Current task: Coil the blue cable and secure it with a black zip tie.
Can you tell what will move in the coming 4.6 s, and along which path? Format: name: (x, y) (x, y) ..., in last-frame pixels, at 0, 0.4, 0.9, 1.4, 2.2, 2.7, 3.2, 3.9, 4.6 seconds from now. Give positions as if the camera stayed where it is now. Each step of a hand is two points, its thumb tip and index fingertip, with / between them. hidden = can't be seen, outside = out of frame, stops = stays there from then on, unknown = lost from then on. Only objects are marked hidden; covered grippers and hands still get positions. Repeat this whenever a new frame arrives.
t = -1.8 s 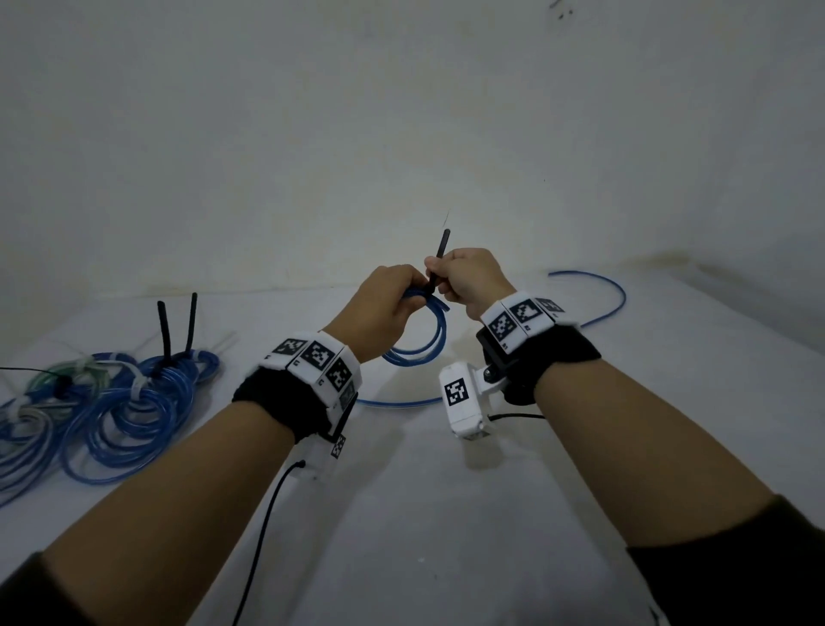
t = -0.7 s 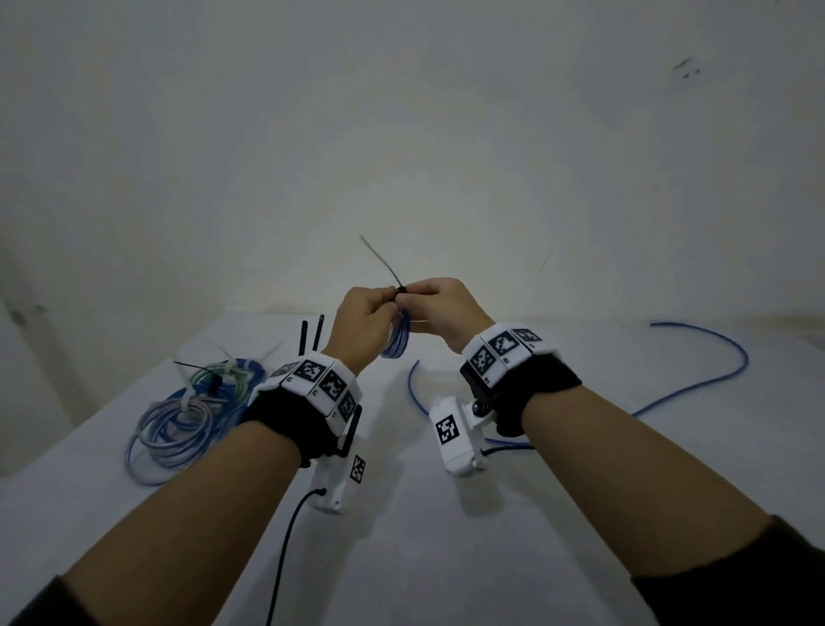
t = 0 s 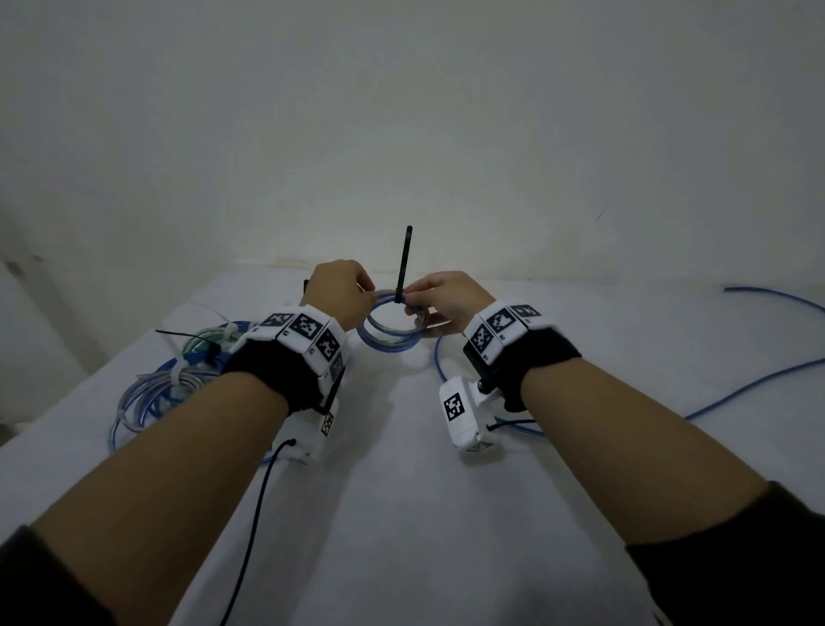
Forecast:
small blue cable coil with black tie: (391, 323) (380, 355) hidden hidden hidden hidden hidden hidden hidden
blue cable: (722, 400) (722, 400) (722, 400) outside outside (759, 325) (572, 298) (560, 241) (527, 245)
left hand: (375, 287)/(373, 289) (373, 295)/(378, 300) (457, 309)/(459, 314) (540, 285)/(558, 305) (571, 240)/(576, 242) (540, 273)/(538, 307) (579, 268)/(585, 316) (526, 247)/(560, 256) (560, 223)/(572, 240)
right hand: (406, 300)/(404, 300) (395, 335)/(402, 335) (493, 404)/(499, 395) (638, 266)/(622, 259) (594, 321)/(564, 310) (628, 282)/(621, 281) (615, 286)/(606, 302) (644, 281)/(625, 287) (615, 311)/(588, 321)

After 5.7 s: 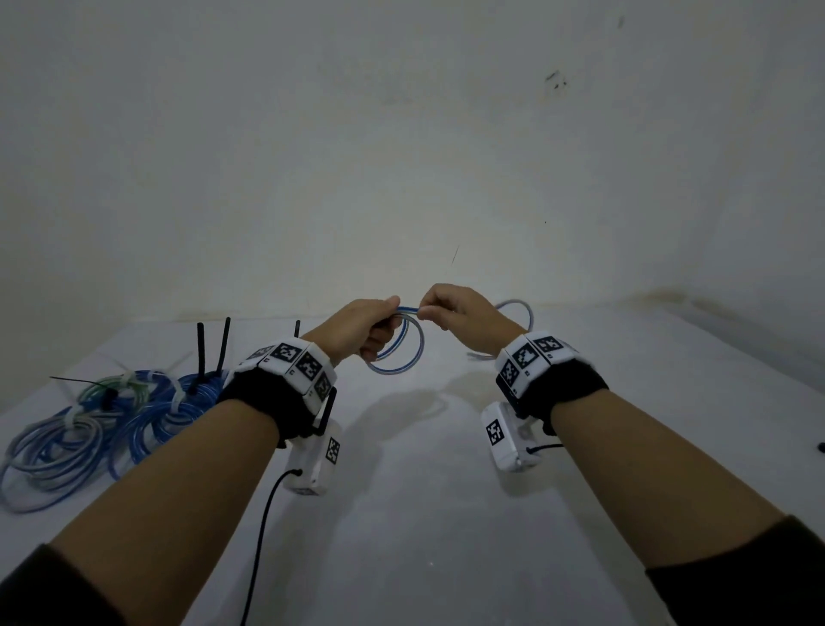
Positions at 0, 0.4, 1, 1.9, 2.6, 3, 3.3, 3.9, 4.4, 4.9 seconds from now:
blue cable: (402, 336) (374, 290) (388, 269) (363, 294) (383, 362) (399, 328) (387, 296) (398, 313) stops
left hand: (398, 294)/(393, 325) (332, 260)/(342, 284) (365, 260)/(374, 270) (385, 310)/(380, 310) (408, 352)/(387, 369) (391, 292)/(393, 314) (369, 276)/(380, 286) (373, 277)/(380, 293) (373, 279)/(395, 288) (399, 290)/(412, 289)
right hand: (419, 309)/(422, 319) (457, 320)/(452, 322) (481, 314)/(472, 309) (438, 347)/(431, 356) (439, 337)/(438, 339) (451, 332)/(445, 335) (462, 342)/(442, 319) (449, 339)/(421, 309) (414, 341)/(410, 336) (415, 339)/(414, 334)

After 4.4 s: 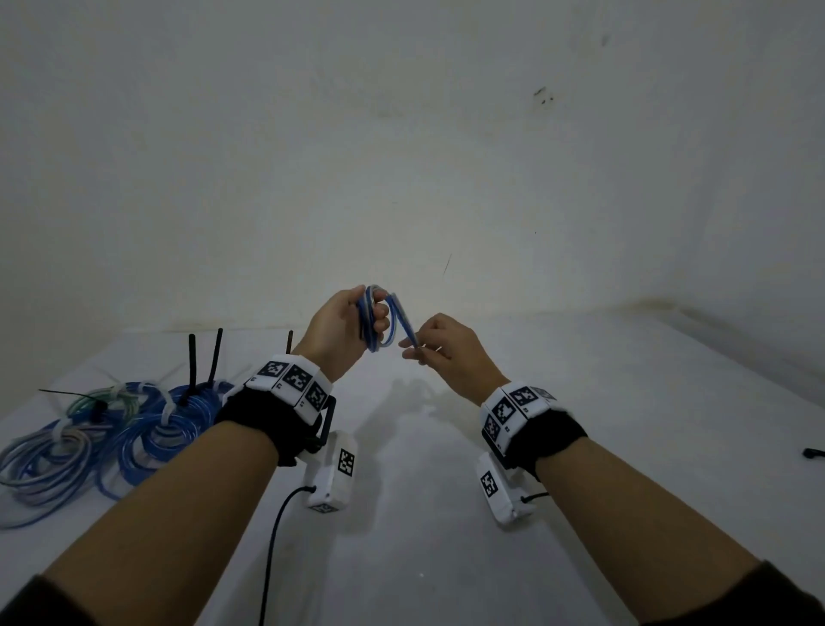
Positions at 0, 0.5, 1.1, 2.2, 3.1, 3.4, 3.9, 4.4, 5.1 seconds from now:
blue cable: (382, 319) (388, 317) (473, 354) (753, 421) (613, 371) (495, 340) (424, 339) (406, 336) (395, 331)
black zip tie: (815, 453) (815, 453) (815, 453) (815, 453) (667, 359) (542, 329) (431, 312) (415, 311) (412, 312)
left hand: (363, 290)/(384, 299) (389, 300)/(401, 299) (480, 327)/(488, 338) (744, 379)/(733, 399) (598, 334)/(587, 346) (480, 310)/(468, 319) (407, 307)/(407, 319) (392, 302)/(390, 306) (386, 297)/(389, 296)
right hand: (404, 351)/(401, 346) (405, 349)/(404, 343) (485, 316)/(477, 312) (819, 389)/(793, 394) (708, 352)/(714, 353) (571, 316)/(573, 316) (444, 311)/(441, 308) (425, 302)/(416, 304) (414, 299)/(415, 303)

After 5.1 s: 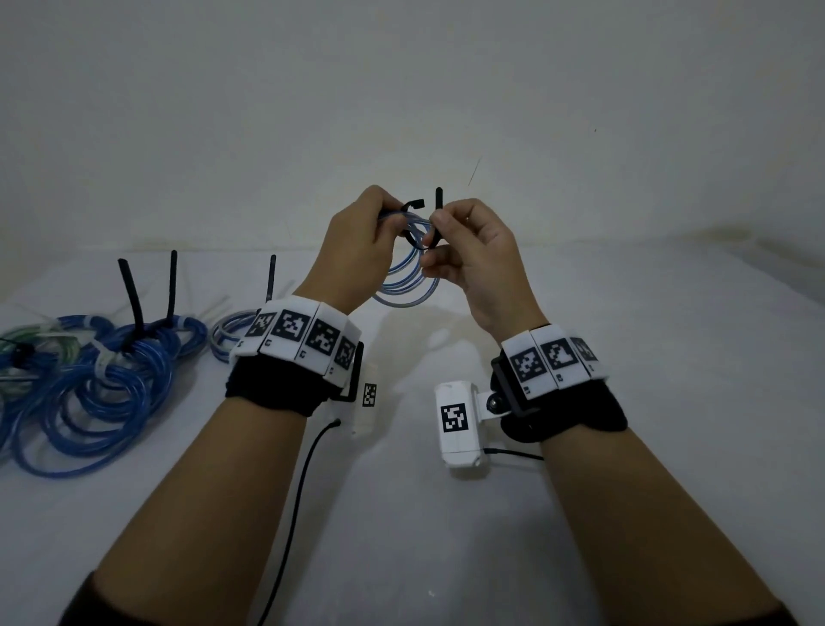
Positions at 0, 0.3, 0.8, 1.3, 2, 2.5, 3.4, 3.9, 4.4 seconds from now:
blue cable: (406, 262) (401, 268) (399, 272) (402, 275) (410, 301) (421, 309) (417, 296) (366, 266) (257, 303)
black zip tie: (429, 235) (420, 245) (414, 241) (414, 240) (427, 260) (437, 247) (427, 226) (352, 172) (259, 224)
left hand: (395, 212)/(399, 211) (389, 216)/(395, 208) (389, 219)/(393, 216) (396, 227)/(406, 215) (413, 247)/(421, 246) (416, 252)/(432, 250) (412, 230)/(416, 235) (346, 205)/(369, 214) (232, 271)/(239, 263)
right hand: (436, 217)/(438, 222) (433, 220)/(432, 231) (422, 236)/(420, 245) (423, 232)/(420, 241) (436, 221)/(433, 230) (441, 213)/(440, 231) (440, 198)/(449, 214) (355, 228)/(352, 223) (273, 275)/(268, 273)

